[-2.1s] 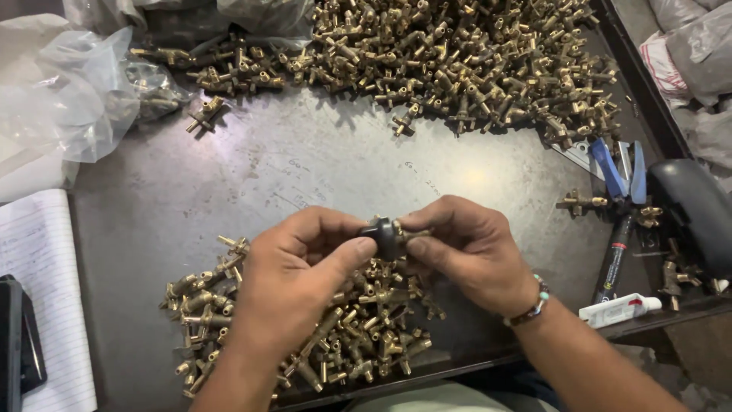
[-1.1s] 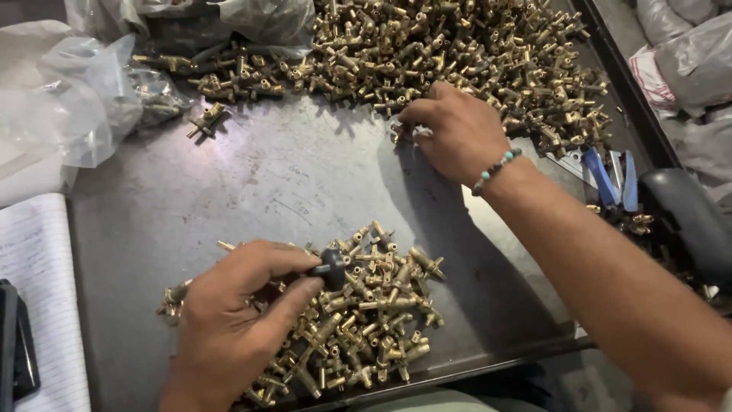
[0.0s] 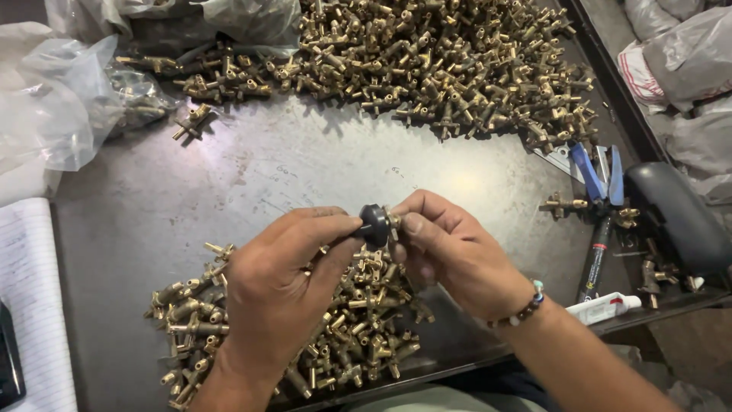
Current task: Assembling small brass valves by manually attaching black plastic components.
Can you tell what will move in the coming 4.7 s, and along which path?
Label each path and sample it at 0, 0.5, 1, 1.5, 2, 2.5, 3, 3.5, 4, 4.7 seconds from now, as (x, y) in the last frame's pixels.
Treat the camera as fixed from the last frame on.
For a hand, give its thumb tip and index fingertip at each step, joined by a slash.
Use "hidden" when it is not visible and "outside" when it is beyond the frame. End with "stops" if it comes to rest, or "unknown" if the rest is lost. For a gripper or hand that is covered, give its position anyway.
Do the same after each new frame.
black plastic knob: (373, 227) (369, 251) (371, 260) (328, 253) (320, 266) (348, 339) (353, 307) (355, 303) (354, 303) (351, 314)
brass valve: (396, 225) (394, 248) (397, 261) (393, 254) (393, 265) (399, 274) (403, 270) (404, 266) (406, 275) (405, 287)
left hand: (356, 239)/(351, 220) (355, 268)/(352, 244) (355, 272)/(350, 253) (313, 263)/(314, 243) (298, 277)/(297, 257) (321, 298)/(361, 311) (335, 291)/(366, 273) (394, 319)/(401, 278) (383, 331)/(384, 293) (379, 307)/(381, 304)
right hand: (412, 217)/(398, 224) (401, 257)/(387, 245) (413, 244)/(397, 268) (417, 248)/(402, 276) (418, 261)/(400, 275) (423, 274)/(399, 291) (427, 276)/(399, 291) (426, 276)/(403, 291) (426, 283)/(401, 289) (422, 294)/(394, 300)

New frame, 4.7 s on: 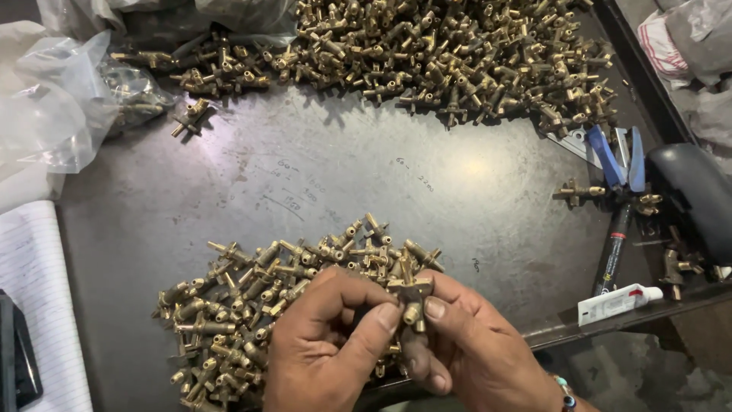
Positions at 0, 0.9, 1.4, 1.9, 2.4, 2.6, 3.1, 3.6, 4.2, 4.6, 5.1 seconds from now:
black plastic knob: (357, 320) (363, 325) (355, 328) (358, 327) (341, 298) (349, 295) (349, 303) (357, 296) (354, 300) (358, 298) (368, 296)
brass valve: (412, 300) (432, 285) (426, 290) (440, 292) (445, 274) (449, 269) (667, 263) (652, 269) (574, 224) stops
brass valve: hidden hidden hidden hidden hidden hidden hidden hidden hidden (488, 138) (472, 169)
left hand: (387, 313)/(389, 310) (405, 318)/(403, 302) (402, 307)/(396, 282) (409, 303)/(392, 293) (364, 307)/(352, 260) (359, 311)/(352, 258) (344, 320)/(352, 271) (345, 307)/(352, 274) (340, 314)/(345, 286) (347, 316)/(351, 286) (355, 313)/(360, 287)
right hand: (431, 299)/(402, 304) (453, 289)/(420, 282) (426, 310)/(421, 295) (432, 312)/(430, 294) (452, 290)/(427, 277) (462, 283)/(432, 277) (659, 288)/(656, 273) (667, 281)/(655, 263) (531, 144)/(529, 111) (487, 141)/(500, 127) (476, 185)/(480, 179)

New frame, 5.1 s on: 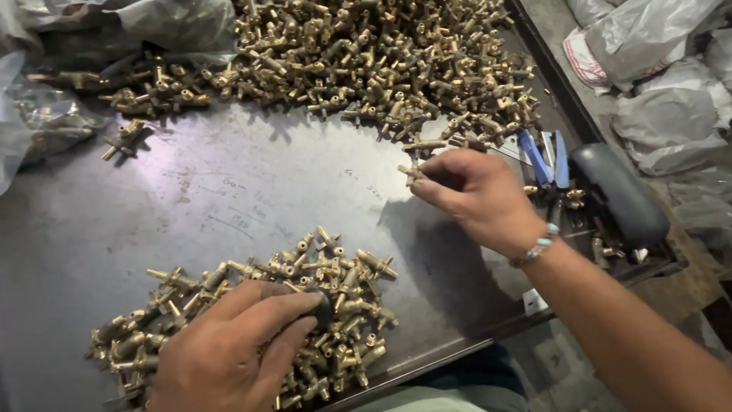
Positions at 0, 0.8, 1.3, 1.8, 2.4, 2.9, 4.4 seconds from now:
black plastic knob: (321, 309) (391, 308) (405, 312) (404, 316) (367, 309) (368, 325) (324, 286)
brass valve: (414, 174) (401, 249) (401, 251) (402, 250) (392, 302) (393, 323) hidden
brass valve: (426, 147) (426, 147) (426, 147) (426, 147) (426, 147) (426, 147) (386, 238)
left hand: (308, 328)/(312, 300) (381, 331)/(386, 314) (397, 337)/(398, 318) (399, 338)/(394, 320) (350, 328)/(346, 302) (351, 343)/(349, 314) (313, 309)/(306, 281)
right hand: (419, 189)/(423, 183) (414, 260)/(390, 250) (413, 263)/(392, 252) (411, 266)/(395, 251) (403, 314)/(391, 295) (392, 340)/(382, 320) (402, 251)/(392, 237)

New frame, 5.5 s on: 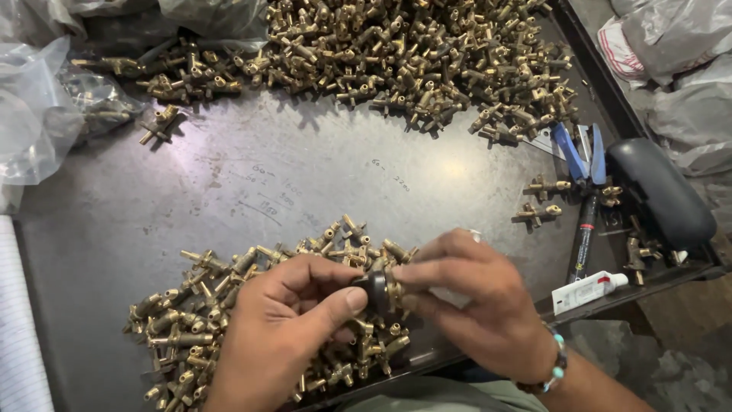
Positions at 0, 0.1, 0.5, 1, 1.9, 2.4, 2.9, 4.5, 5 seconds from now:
black plastic knob: (375, 294) (372, 300) (367, 302) (286, 293) (374, 277) (365, 316) (385, 297) (388, 284) (361, 245)
brass valve: (535, 214) (535, 214) (535, 214) (535, 214) (535, 214) (535, 214) (535, 214) (466, 266) (437, 227)
brass valve: hidden hidden hidden (419, 111) (400, 279) (417, 307) (389, 327) hidden hidden
left hand: (355, 296)/(359, 281) (353, 302)/(355, 290) (348, 325)/(350, 305) (273, 313)/(266, 289) (356, 296)/(354, 270) (347, 327)/(342, 300) (352, 272)/(391, 273) (446, 270)/(445, 262) (413, 228)/(414, 221)
right hand: (410, 304)/(398, 273) (405, 308)/(402, 283) (400, 288)/(392, 299) (427, 105)/(416, 82) (415, 292)/(399, 270) (431, 314)/(421, 288) (563, 233)/(580, 199) (486, 276)/(485, 251) (467, 224)/(462, 200)

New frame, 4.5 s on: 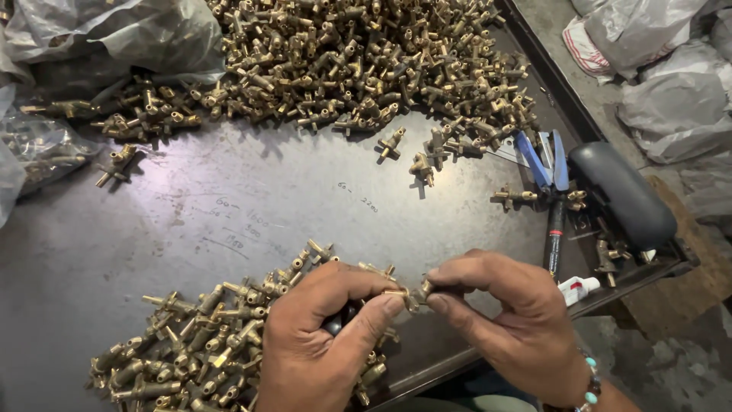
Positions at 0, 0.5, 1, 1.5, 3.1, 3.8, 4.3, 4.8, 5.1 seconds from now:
black plastic knob: (335, 324) (305, 286) (221, 287) (232, 283) (241, 251) (248, 249) (259, 252) (328, 319) (311, 352)
brass valve: (421, 293) (389, 255) outside hidden hidden hidden (370, 137) (358, 311) (335, 349)
left hand: (394, 304)/(393, 295) (357, 263)/(360, 254) (253, 264)/(259, 253) (257, 281)/(255, 260) (241, 265)/(248, 231) (251, 264)/(257, 229) (259, 272)/(262, 227) (311, 341)/(313, 305) (288, 346)/(288, 325)
right hand: (438, 303)/(434, 279) (414, 253)/(408, 228) outside outside unknown

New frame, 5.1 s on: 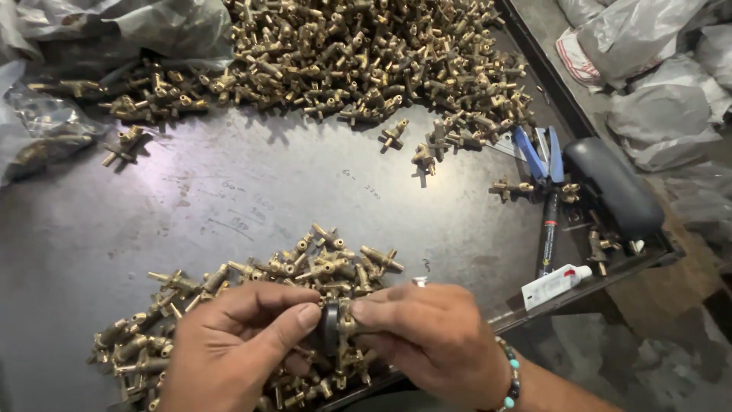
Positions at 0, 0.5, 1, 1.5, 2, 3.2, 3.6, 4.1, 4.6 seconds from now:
black plastic knob: (328, 326) (344, 316) (237, 327) (278, 313) (354, 287) (319, 298) (288, 293) (345, 284) (356, 301)
brass valve: (352, 323) (375, 308) hidden hidden hidden hidden hidden hidden hidden
brass valve: (393, 135) (393, 135) (393, 135) (390, 140) (392, 278) (379, 278) hidden hidden hidden
brass valve: (424, 159) (424, 159) (424, 159) (424, 159) (424, 159) (424, 159) (431, 158) (389, 256) (391, 290)
left hand: (307, 319)/(306, 300) (322, 337)/(326, 319) (222, 350)/(216, 326) (264, 337)/(257, 307) (337, 302)/(332, 282) (301, 321)/(300, 304) (274, 315)/(264, 293) (329, 306)/(319, 281) (338, 319)/(331, 297)
right hand: (367, 337)/(362, 313) (378, 311)/(370, 304) (378, 208)/(372, 173) (394, 152)/(393, 141) (405, 272)/(388, 275) (396, 275)/(389, 285) (446, 158)/(421, 146) (411, 264)/(390, 250) (408, 303)/(386, 288)

